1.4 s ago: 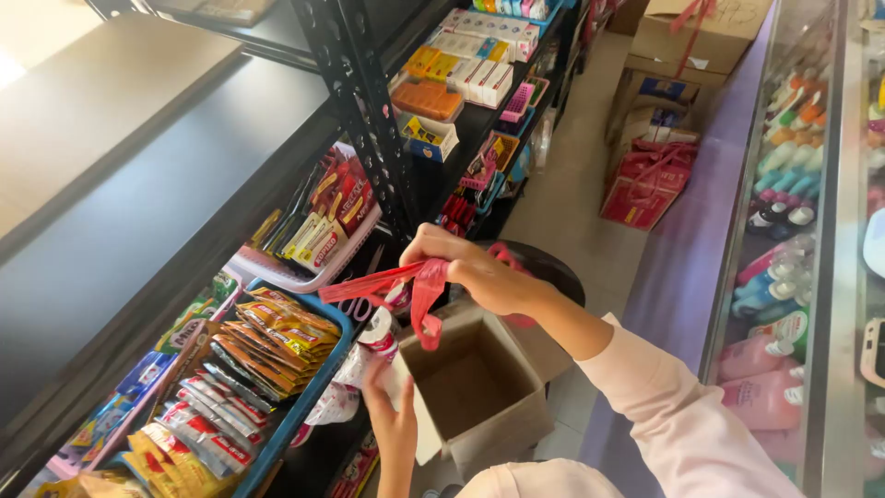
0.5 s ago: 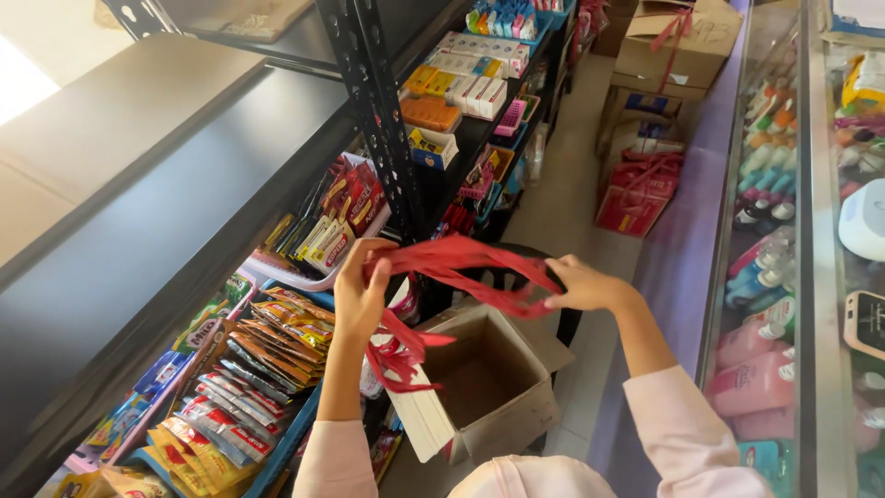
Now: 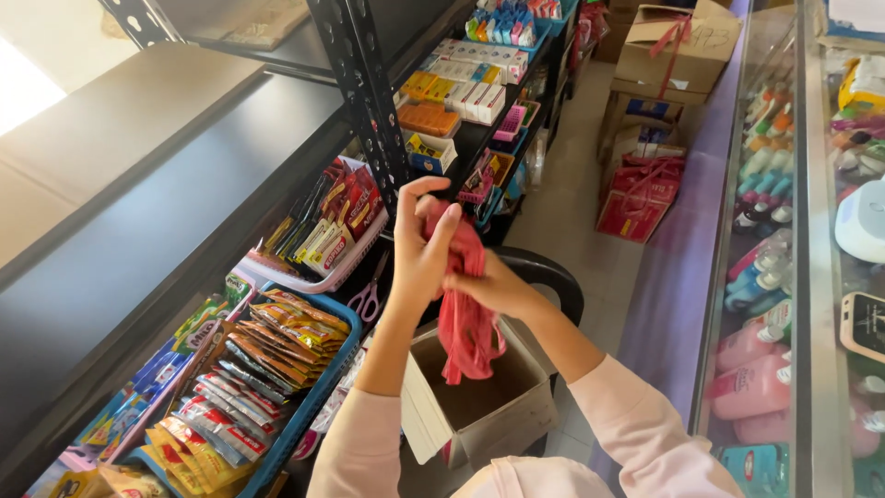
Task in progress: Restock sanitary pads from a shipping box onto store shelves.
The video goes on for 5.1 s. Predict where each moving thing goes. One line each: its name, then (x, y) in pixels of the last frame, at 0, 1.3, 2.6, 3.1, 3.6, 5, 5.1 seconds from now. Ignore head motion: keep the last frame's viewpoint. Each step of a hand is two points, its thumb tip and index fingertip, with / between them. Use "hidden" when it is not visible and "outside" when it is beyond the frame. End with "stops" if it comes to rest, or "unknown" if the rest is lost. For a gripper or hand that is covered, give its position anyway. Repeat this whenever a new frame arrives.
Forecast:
bundle of red plastic twine: (466, 290) outside stops
open pale cardboard box: (477, 387) (453, 383) outside outside outside outside outside
left hand: (458, 212)/(442, 186) (437, 399)/(397, 374) outside outside outside outside outside
right hand: (443, 282)/(432, 257) (477, 414)/(471, 373) (421, 445)/(402, 443) outside outside outside outside

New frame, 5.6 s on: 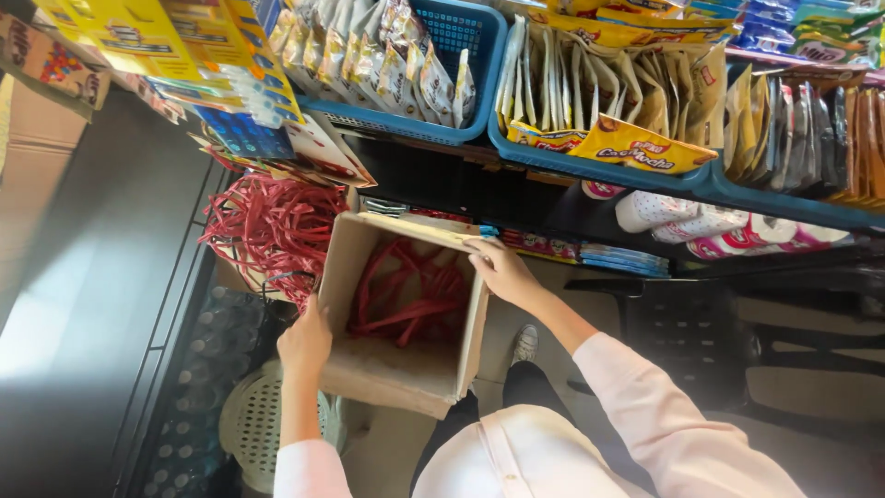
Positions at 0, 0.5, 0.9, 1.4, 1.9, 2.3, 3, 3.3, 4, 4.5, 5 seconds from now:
open pale cardboard box: (404, 311) (400, 371) (367, 396) (368, 377) (306, 319) (407, 300) (446, 263) (440, 254) (431, 272) (438, 272) hidden
open brown cardboard box with orange-brown flaps: hidden hidden (431, 282) (445, 282) (458, 282) (475, 224) hidden hidden (469, 181) (469, 181) hidden
left hand: (327, 312)/(316, 308) (305, 385)/(296, 380) (268, 426)/(255, 420) (263, 411)/(248, 410) (215, 393)/(210, 389) (311, 308)/(301, 305) (368, 253)/(361, 247) (365, 258)/(359, 248) (368, 291)/(352, 273) (554, 336)/(568, 323) (637, 390)/(641, 383)
right hand: (480, 258)/(469, 241) (480, 316)/(511, 317) (469, 323)/(469, 317) (470, 306)/(469, 299) (491, 278)/(498, 273) (496, 293)/(507, 283) (518, 262)/(545, 238) (493, 266)/(505, 233) (480, 284)/(500, 251) (573, 338)/(574, 333) (703, 423)/(696, 418)

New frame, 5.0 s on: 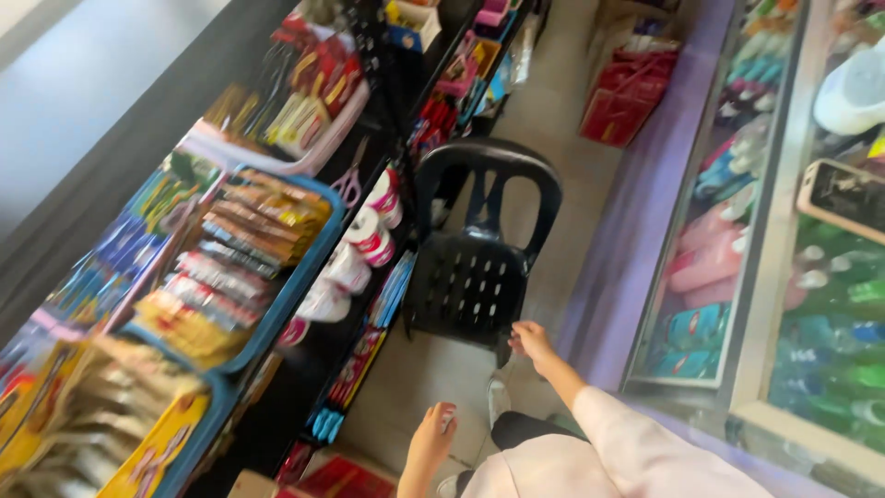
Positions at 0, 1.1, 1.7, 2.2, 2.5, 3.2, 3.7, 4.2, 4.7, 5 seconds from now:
black plastic chair: (477, 256) (507, 194) (548, 144) (565, 117) (562, 106) (567, 74) (578, 79) (557, 81) (546, 55) outside
red shipping box marked GLASS: (626, 97) (626, 97) (626, 97) (626, 97) (626, 97) (626, 97) (640, 142) (639, 84) outside outside
red twine tie of the shipping box: hidden outside outside outside outside outside (661, 12) outside outside outside
left hand: (455, 419)/(452, 408) (495, 104)/(494, 82) (534, 53)/(533, 32) (547, 33)/(544, 14) (548, 29)/(544, 10) (579, 5)/(562, 8) (569, 35)/(553, 34) (555, 33)/(537, 37) (563, 18)/outside outside
right hand: (514, 329)/(511, 330) (568, 117)/(579, 106) (623, 60)/(625, 53) (634, 31)/(634, 25) (628, 33)/(637, 17) (635, 120)/(641, 122) (643, 128)/(649, 131) (649, 52)/(654, 53) outside outside

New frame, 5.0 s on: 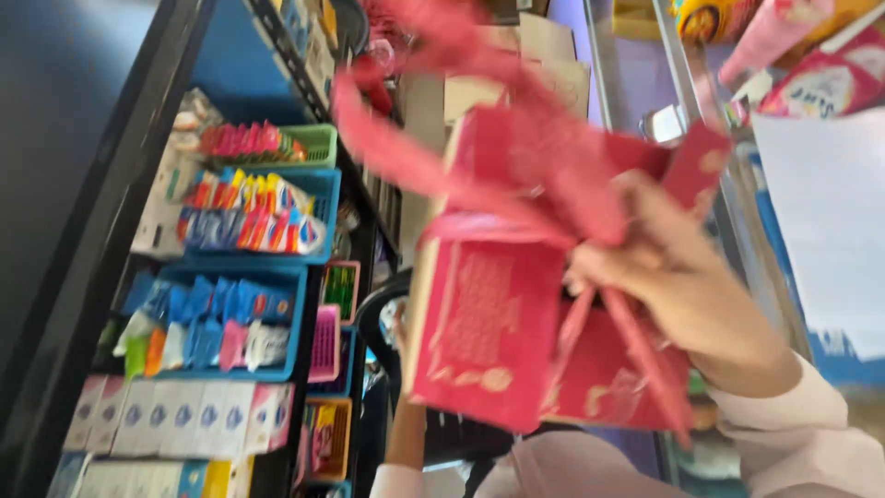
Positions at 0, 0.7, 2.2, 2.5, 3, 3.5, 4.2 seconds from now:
black plastic chair: (394, 353) (394, 353) (450, 433) outside outside outside outside
red shipping box marked GLASS: (546, 277) (463, 320) (463, 496) outside outside outside outside
red twine tie of the shipping box: (553, 194) (443, 295) (453, 495) outside outside outside outside
left hand: (394, 316)/(411, 299) (412, 392)/(401, 383) outside outside outside outside outside/(374, 487)
right hand: (587, 256)/(584, 220) (451, 313)/(451, 297) (454, 344)/(454, 322) (444, 411)/(444, 385) (450, 483)/(449, 460) outside outside

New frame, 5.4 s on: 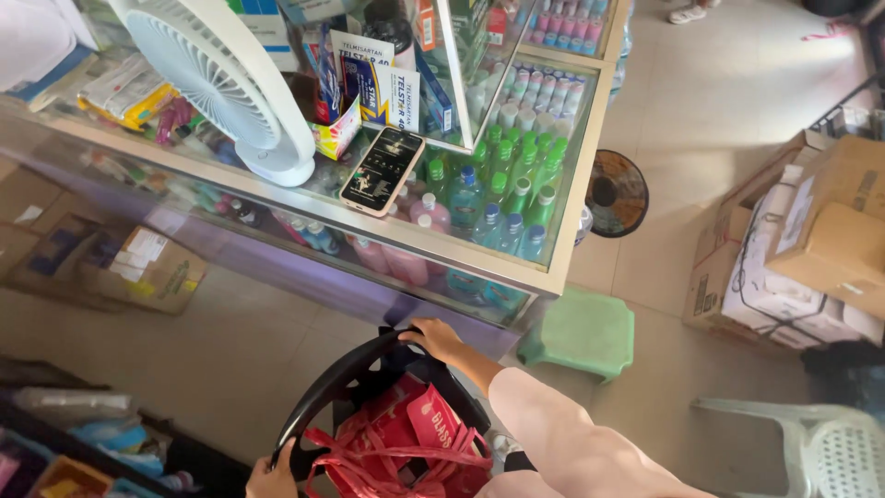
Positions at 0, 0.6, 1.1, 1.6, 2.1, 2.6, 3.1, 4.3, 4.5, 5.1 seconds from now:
black plastic chair: (384, 408) (431, 465) (448, 424) (440, 477) stops
red shipping box marked GLASS: (408, 445) (408, 445) (408, 445) (408, 445) (460, 430) (441, 446) (471, 496) stops
red twine tie of the shipping box: (394, 454) (394, 454) (394, 454) (459, 415) (469, 379) (458, 384) (436, 381) (441, 400) (446, 409) (437, 418)
left hand: (291, 436)/(281, 460) (318, 461)/(301, 482) (319, 450)/(304, 475) (356, 418)/(320, 441) (480, 425)/(464, 406) (485, 440)/(475, 420) (457, 444)/(424, 436) (434, 421)/(422, 429) (437, 438)/(424, 449) (442, 478)/(436, 487)
right hand: (400, 336)/(412, 331) (415, 345)/(429, 338) (441, 422)/(437, 394) (488, 423)/(476, 405) (496, 366)/(502, 370) (517, 363)/(520, 359) (506, 350)/(505, 345) (476, 363)/(469, 344) (478, 362)/(475, 351) (473, 374)/(476, 365)

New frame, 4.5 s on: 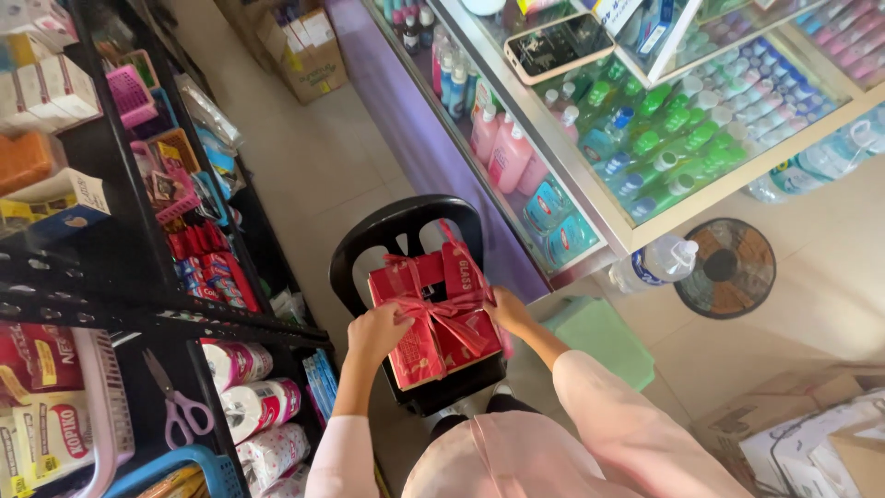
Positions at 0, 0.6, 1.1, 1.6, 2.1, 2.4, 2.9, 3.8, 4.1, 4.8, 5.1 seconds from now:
red twine tie of the shipping box: (431, 310) (420, 310) (418, 291) (473, 232) (436, 244) (424, 206) (460, 287) (457, 289) (447, 298) (447, 289) (433, 306)
left hand: (412, 317)/(396, 316) (395, 342)/(385, 345) (440, 313)/(424, 285) (428, 294)/(420, 297) (424, 271)/(429, 274) (423, 191)/(437, 201) (405, 275)/(403, 267) (424, 291)/(411, 284) (418, 294)/(409, 284) (423, 300)/(421, 284) (423, 302)/(423, 290)
right hand: (482, 302)/(486, 294) (469, 310)/(476, 307) (444, 290)/(450, 284) (475, 230)/(505, 177) (441, 327)/(439, 292) (435, 299)/(443, 270) (487, 263)/(468, 278) (435, 327)/(439, 318) (460, 292)/(455, 294) (444, 315)/(443, 282) (447, 307)/(446, 290)

